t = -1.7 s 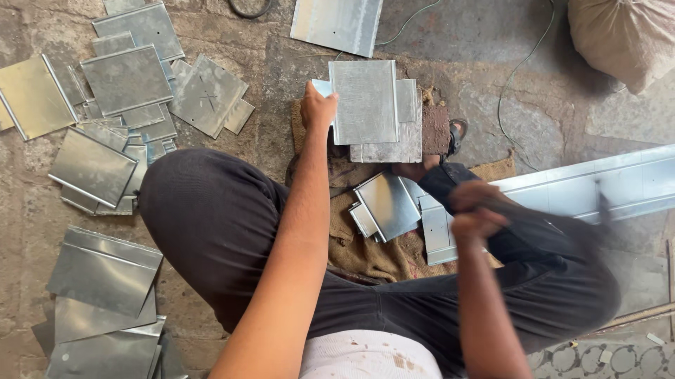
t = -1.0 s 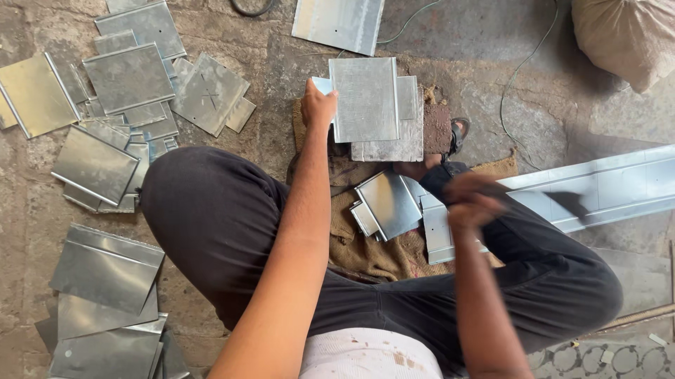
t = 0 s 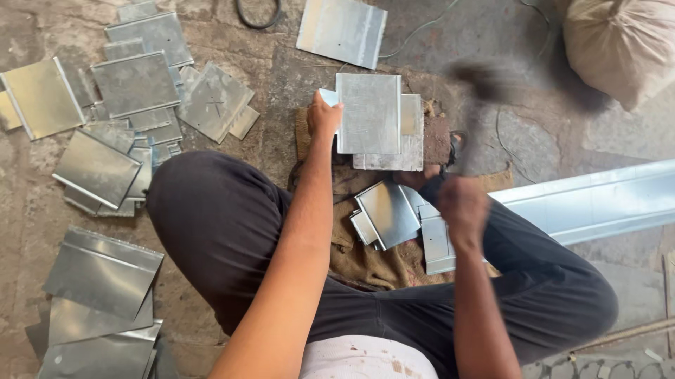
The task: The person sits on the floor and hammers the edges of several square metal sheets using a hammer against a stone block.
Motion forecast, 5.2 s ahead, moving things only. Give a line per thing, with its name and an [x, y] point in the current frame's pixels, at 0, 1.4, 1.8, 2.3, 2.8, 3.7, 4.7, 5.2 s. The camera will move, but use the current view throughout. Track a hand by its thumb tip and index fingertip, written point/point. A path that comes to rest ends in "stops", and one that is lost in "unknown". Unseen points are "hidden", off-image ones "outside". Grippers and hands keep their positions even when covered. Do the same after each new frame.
claw hammer: [475, 126] [505, 119] [438, 143] [612, 218] [553, 133] [611, 217] [434, 129] [468, 132]
square metal sheet with side tabs: [369, 114] [370, 115] [370, 116] [370, 126] [372, 127] [371, 130] [372, 138] [370, 139]
left hand: [342, 101]/[318, 87] [343, 104]/[321, 91] [343, 104]/[321, 91] [342, 117]/[315, 102] [344, 118]/[323, 106] [341, 123]/[319, 109] [342, 128]/[321, 112] [342, 129]/[321, 113]
right hand: [466, 183]/[451, 191] [483, 179]/[460, 185] [430, 174]/[427, 184] [545, 216]/[522, 189] [513, 177]/[487, 182] [537, 202]/[514, 181] [440, 163]/[428, 179] [445, 167]/[445, 167]

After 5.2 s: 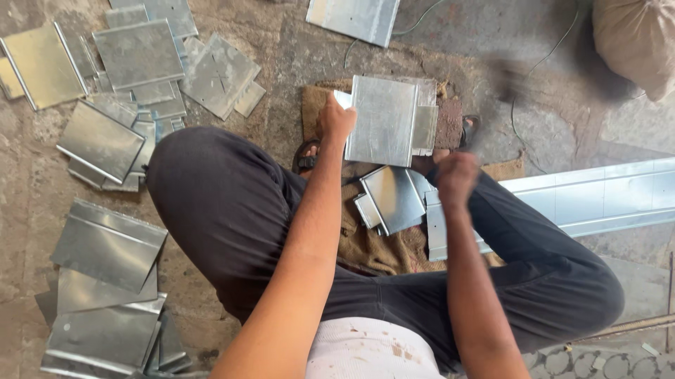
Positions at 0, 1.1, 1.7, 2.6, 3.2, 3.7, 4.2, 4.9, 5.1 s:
claw hammer: [485, 118] [621, 144] [601, 138] [470, 136] [494, 155] [439, 150] [450, 146] [478, 157] [470, 147]
square metal sheet with side tabs: [381, 121] [384, 120] [383, 111] [384, 106] [385, 103] [382, 97] [388, 38] [380, 113] [377, 116]
left hand: [351, 109]/[331, 92] [353, 108]/[331, 89] [352, 100]/[334, 88] [352, 94]/[332, 82] [353, 89]/[331, 76] [349, 85]/[331, 79] [354, 50]/[343, 31] [360, 162]/[365, 132] [360, 126]/[328, 98]
right hand: [458, 154]/[457, 153] [533, 174]/[510, 164] [520, 180]/[494, 177] [450, 173]/[438, 182] [467, 188]/[450, 192] [436, 182]/[425, 194] [446, 169]/[428, 178] [472, 170]/[450, 175] [461, 168]/[440, 174]

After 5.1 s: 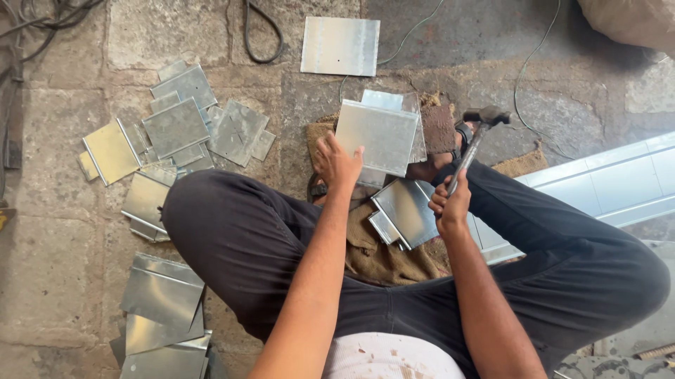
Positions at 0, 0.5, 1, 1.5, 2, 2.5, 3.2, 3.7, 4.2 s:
claw hammer: [471, 148] [462, 144] [443, 142] [433, 152] [540, 134] [450, 148] [470, 126] [443, 159] [570, 151]
square metal sheet with side tabs: [377, 138] [363, 133] [369, 134] [370, 126] [372, 122] [375, 120] [374, 120] [380, 131] [381, 130]
left hand: [362, 151]/[329, 132] [352, 131]/[350, 95] [373, 113]/[362, 88] [374, 112]/[369, 90] [375, 116]/[370, 89] [377, 114]/[383, 86] [381, 109]/[368, 82] [386, 123]/[377, 99] [387, 123]/[380, 97]
right hand: [467, 170]/[449, 180] [458, 173]/[442, 184] [439, 181]/[433, 193] [432, 182]/[430, 195] [500, 185]/[478, 187] [450, 190]/[448, 202] [466, 169]/[457, 184] [442, 179]/[438, 191] [500, 174]/[483, 175]

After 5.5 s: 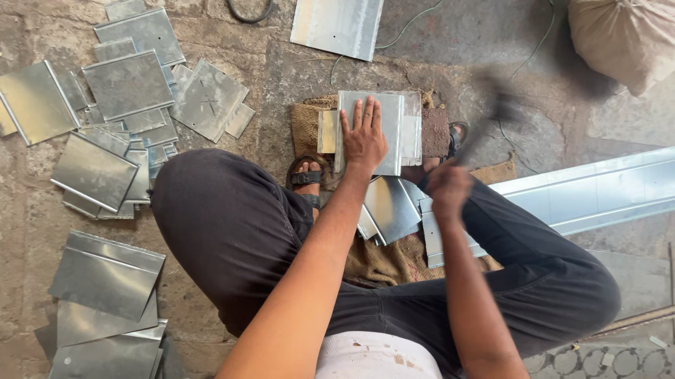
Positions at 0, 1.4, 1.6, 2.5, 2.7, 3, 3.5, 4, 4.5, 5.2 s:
claw hammer: [477, 135] [423, 145] [452, 127] [419, 164] [463, 150] [426, 167] [444, 167] [440, 170] [436, 166] [426, 168]
square metal sheet with side tabs: [369, 133] [373, 131] [373, 131] [370, 112] [370, 113] [370, 111] [371, 109] [367, 108] [353, 123] [332, 100]
left hand: [378, 130]/[376, 100] [381, 128]/[377, 99] [379, 126]/[377, 97] [375, 105]/[375, 76] [375, 105]/[375, 75] [377, 106]/[377, 75] [378, 103]/[377, 73] [380, 98]/[379, 66] [380, 113]/[363, 74] [305, 72]/[281, 83]
right hand: [458, 165]/[442, 174] [437, 146]/[433, 162] [455, 152]/[442, 169] [430, 172]/[425, 182] [457, 179]/[443, 194] [430, 186]/[427, 202] [442, 190]/[433, 205] [442, 185]/[431, 201] [438, 183]/[426, 198] [426, 183]/[416, 197]

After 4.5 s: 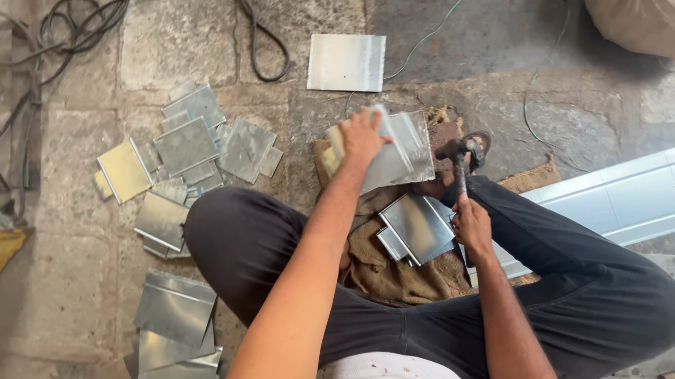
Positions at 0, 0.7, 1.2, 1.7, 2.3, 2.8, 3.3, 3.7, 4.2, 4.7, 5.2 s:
claw hammer: [460, 179] [448, 181] [417, 187] [418, 188] [602, 259] [537, 159] [478, 147] [545, 209] [569, 199] [651, 262] [457, 155]
square metal sheet with side tabs: [371, 149] [351, 132] [381, 137] [382, 134] [389, 135] [388, 132] [388, 131] [381, 128] [388, 141] [382, 136] [382, 134]
left hand: [395, 136]/[374, 104] [322, 112]/[304, 125] [357, 118]/[335, 124] [369, 121]/[341, 124] [374, 121]/[343, 119] [373, 117]/[344, 116] [371, 114]/[344, 114] [364, 120]/[334, 117] [381, 137]/[397, 115] [387, 138]/[380, 114] [391, 137]/[390, 112]
right hand: [465, 196]/[455, 212] [451, 196]/[443, 212] [424, 204]/[425, 219] [422, 205]/[425, 219] [528, 227]/[508, 205] [510, 195]/[488, 203] [477, 180]/[463, 193] [507, 236]/[491, 216] [528, 233]/[510, 217] [594, 263]/[570, 220] [459, 192]/[450, 197]

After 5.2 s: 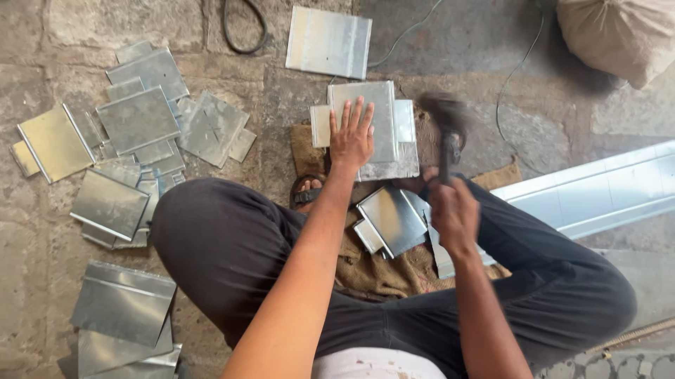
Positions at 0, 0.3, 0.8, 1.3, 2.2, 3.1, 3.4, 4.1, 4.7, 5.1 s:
claw hammer: [444, 153] [508, 203] [487, 168] [443, 158] [582, 190] [432, 162] [484, 138] [523, 125] [500, 96] [423, 140]
square metal sheet with side tabs: [363, 123] [363, 124] [361, 123] [361, 123] [364, 140] [364, 142] [365, 143] [368, 156] stops
left hand: [372, 127]/[372, 102] [373, 123]/[372, 101] [371, 121]/[371, 96] [371, 125]/[372, 99] [372, 136]/[374, 113] [374, 139]/[372, 114] [375, 141]/[374, 116] [377, 148]/[374, 128] stops
right hand: [444, 189]/[432, 193] [467, 217]/[452, 208] [468, 197]/[450, 202] [447, 186]/[431, 199] [516, 210]/[488, 198] [440, 178]/[430, 188] [484, 173]/[460, 181] [497, 164]/[471, 165] [480, 145]/[459, 149] [427, 160]/[422, 174]

